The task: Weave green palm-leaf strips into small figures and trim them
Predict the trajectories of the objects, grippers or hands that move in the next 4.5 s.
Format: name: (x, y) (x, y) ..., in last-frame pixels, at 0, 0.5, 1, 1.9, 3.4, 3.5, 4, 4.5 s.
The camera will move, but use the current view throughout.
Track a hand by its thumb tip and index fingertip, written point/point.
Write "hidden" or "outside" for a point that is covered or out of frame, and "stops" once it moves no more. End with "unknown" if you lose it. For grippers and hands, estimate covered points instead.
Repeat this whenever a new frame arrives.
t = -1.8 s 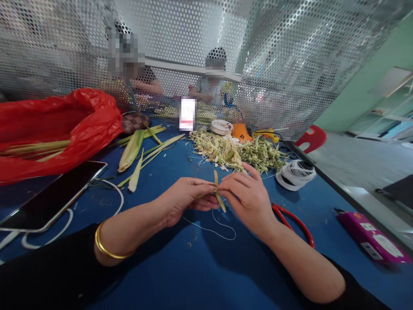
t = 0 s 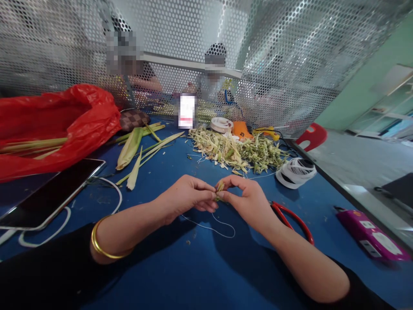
left hand: (222, 196)/(221, 198) (225, 189)/(222, 181) (221, 188)/(220, 188) (216, 185)/(218, 187) (219, 186)/(219, 190) (219, 186)/(219, 188) (216, 192)/(217, 198) (219, 190)/(218, 194)
right hand: (221, 193)/(220, 190) (229, 179)/(230, 185) (221, 184)/(221, 188) (227, 184)/(216, 177) (224, 184)/(219, 187) (224, 183)/(220, 187) (221, 185)/(224, 198) (219, 185)/(224, 199)

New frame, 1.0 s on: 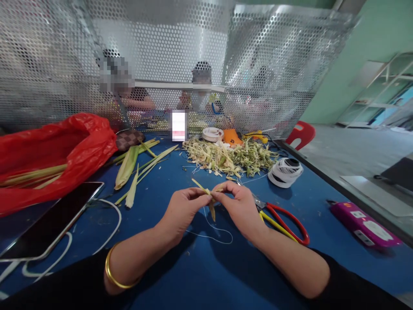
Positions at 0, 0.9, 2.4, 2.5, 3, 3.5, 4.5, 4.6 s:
woven palm-leaf figure: (210, 196) (207, 197) (206, 197) (207, 197) (208, 198) (208, 198) (183, 208) (186, 212)
thin white thread: (221, 240) (221, 240) (221, 240) (222, 241) (222, 240) (222, 239) (195, 228) (195, 228)
left hand: (214, 196)/(214, 196) (209, 194)/(212, 196) (211, 195)/(212, 199) (211, 195)/(212, 197) (209, 201)/(211, 206) (213, 199)/(213, 202) (190, 203)/(189, 207) (192, 208)/(193, 212)
right hand: (214, 192)/(214, 197) (219, 191)/(208, 187) (216, 192)/(213, 196) (216, 191)/(214, 196) (214, 194)/(218, 205) (213, 193)/(219, 207) (208, 231)/(208, 234) (208, 226)/(207, 230)

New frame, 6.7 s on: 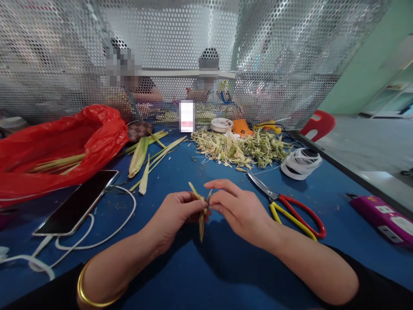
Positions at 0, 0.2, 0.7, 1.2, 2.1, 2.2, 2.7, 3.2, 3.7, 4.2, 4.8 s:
woven palm-leaf figure: (204, 206) (207, 210) (210, 210) (206, 202) (212, 210) (212, 209) (198, 194) (201, 200) (212, 213) (213, 218) (202, 199)
thin white thread: (209, 208) (210, 209) (216, 212) (230, 227) (232, 226) (227, 221) (206, 199) (211, 204) (216, 209) (217, 207) (207, 201)
left hand: (210, 202)/(209, 205) (216, 212)/(216, 212) (218, 215)/(215, 213) (212, 205)/(211, 206) (215, 215)/(218, 218) (215, 212)/(220, 213) (205, 195)/(203, 195) (209, 204)/(210, 204) (216, 222)/(220, 225) (219, 226)/(219, 225) (211, 203)/(207, 199)
right hand: (216, 204)/(212, 207) (215, 205)/(211, 209) (217, 204)/(219, 209) (211, 200)/(214, 208) (214, 205)/(216, 212) (213, 205)/(218, 212) (213, 204)/(212, 212) (215, 219)/(211, 230) (217, 199)/(217, 203) (217, 195)/(218, 203) (210, 203)/(213, 210)

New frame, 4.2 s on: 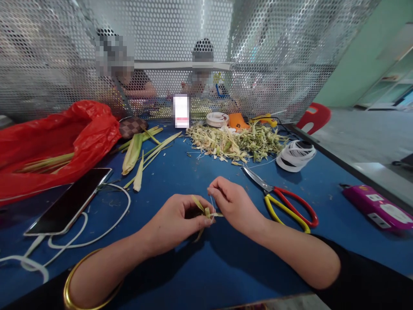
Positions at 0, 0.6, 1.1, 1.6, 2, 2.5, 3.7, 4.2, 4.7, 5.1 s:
woven palm-leaf figure: (207, 212) (196, 194) (192, 191) (192, 190) (188, 188) (188, 186) (207, 211) (202, 201) (193, 191) (195, 197)
thin white thread: (212, 201) (201, 196) (200, 197) (201, 193) (198, 190) (198, 200) (208, 207) (204, 203) (200, 199) (204, 200)
left hand: (213, 220)/(213, 219) (204, 197)/(201, 193) (201, 193)/(198, 189) (200, 191)/(196, 187) (197, 187)/(193, 185) (193, 189)/(192, 189) (207, 217)/(210, 220) (211, 205)/(209, 202) (199, 194)/(198, 192) (199, 201)/(200, 200)
right hand: (211, 190)/(212, 197) (205, 198)/(207, 205) (204, 191)/(204, 189) (205, 195)/(208, 199) (204, 200)/(208, 204) (208, 210)/(209, 217) (207, 195)/(209, 206) (210, 198)/(212, 203) (211, 205)/(208, 216) (206, 201)/(203, 209)

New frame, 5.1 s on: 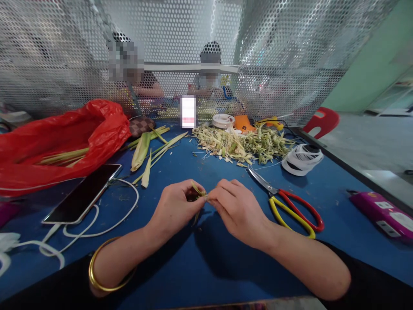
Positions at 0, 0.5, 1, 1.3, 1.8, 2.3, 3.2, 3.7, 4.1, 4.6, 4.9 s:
woven palm-leaf figure: (201, 195) (214, 207) (200, 189) (197, 186) (209, 209) (202, 215) (195, 214) (195, 213) (197, 214) (198, 219) (200, 219)
thin white thread: (210, 197) (215, 199) (206, 195) (202, 194) (206, 201) (205, 207) (189, 209) (190, 205) (202, 205) (201, 208) (204, 204)
left hand: (205, 198)/(205, 197) (221, 213)/(216, 204) (201, 192)/(204, 191) (197, 189)/(201, 189) (195, 214)/(202, 206) (194, 213)/(194, 205) (184, 208)/(181, 215) (187, 199)/(177, 211) (202, 198)/(205, 202) (208, 208)/(206, 213) (206, 205)/(203, 207)
right hand: (213, 199)/(209, 206) (214, 193)/(216, 197) (213, 202)/(213, 212) (210, 198)/(207, 207) (215, 206)/(213, 215) (219, 211)/(216, 220) (206, 219)/(202, 226) (207, 218)/(204, 226) (210, 208)/(207, 215) (206, 199)/(204, 199) (211, 199)/(208, 200)

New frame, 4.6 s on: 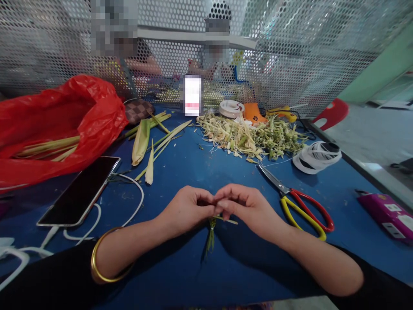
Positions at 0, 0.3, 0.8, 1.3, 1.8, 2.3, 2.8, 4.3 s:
woven palm-leaf figure: (212, 222) (213, 221) (214, 219) (215, 218) (212, 216) (220, 222) (219, 216) (203, 206)
thin white thread: (215, 210) (218, 205) (217, 206) (221, 202) (217, 209) (218, 207) (219, 204) (205, 192)
left hand: (222, 211)/(220, 215) (220, 207)/(216, 209) (220, 205)/(213, 204) (217, 210)/(215, 211) (211, 205)/(213, 209) (216, 217)/(219, 209) (216, 208)/(217, 207) (194, 192)/(195, 198)
right hand: (221, 202)/(217, 201) (224, 200)/(221, 201) (223, 214)/(223, 219) (225, 204)/(216, 198) (223, 212)/(213, 196) (223, 205)/(213, 199) (222, 202)/(221, 206) (223, 205)/(227, 212)

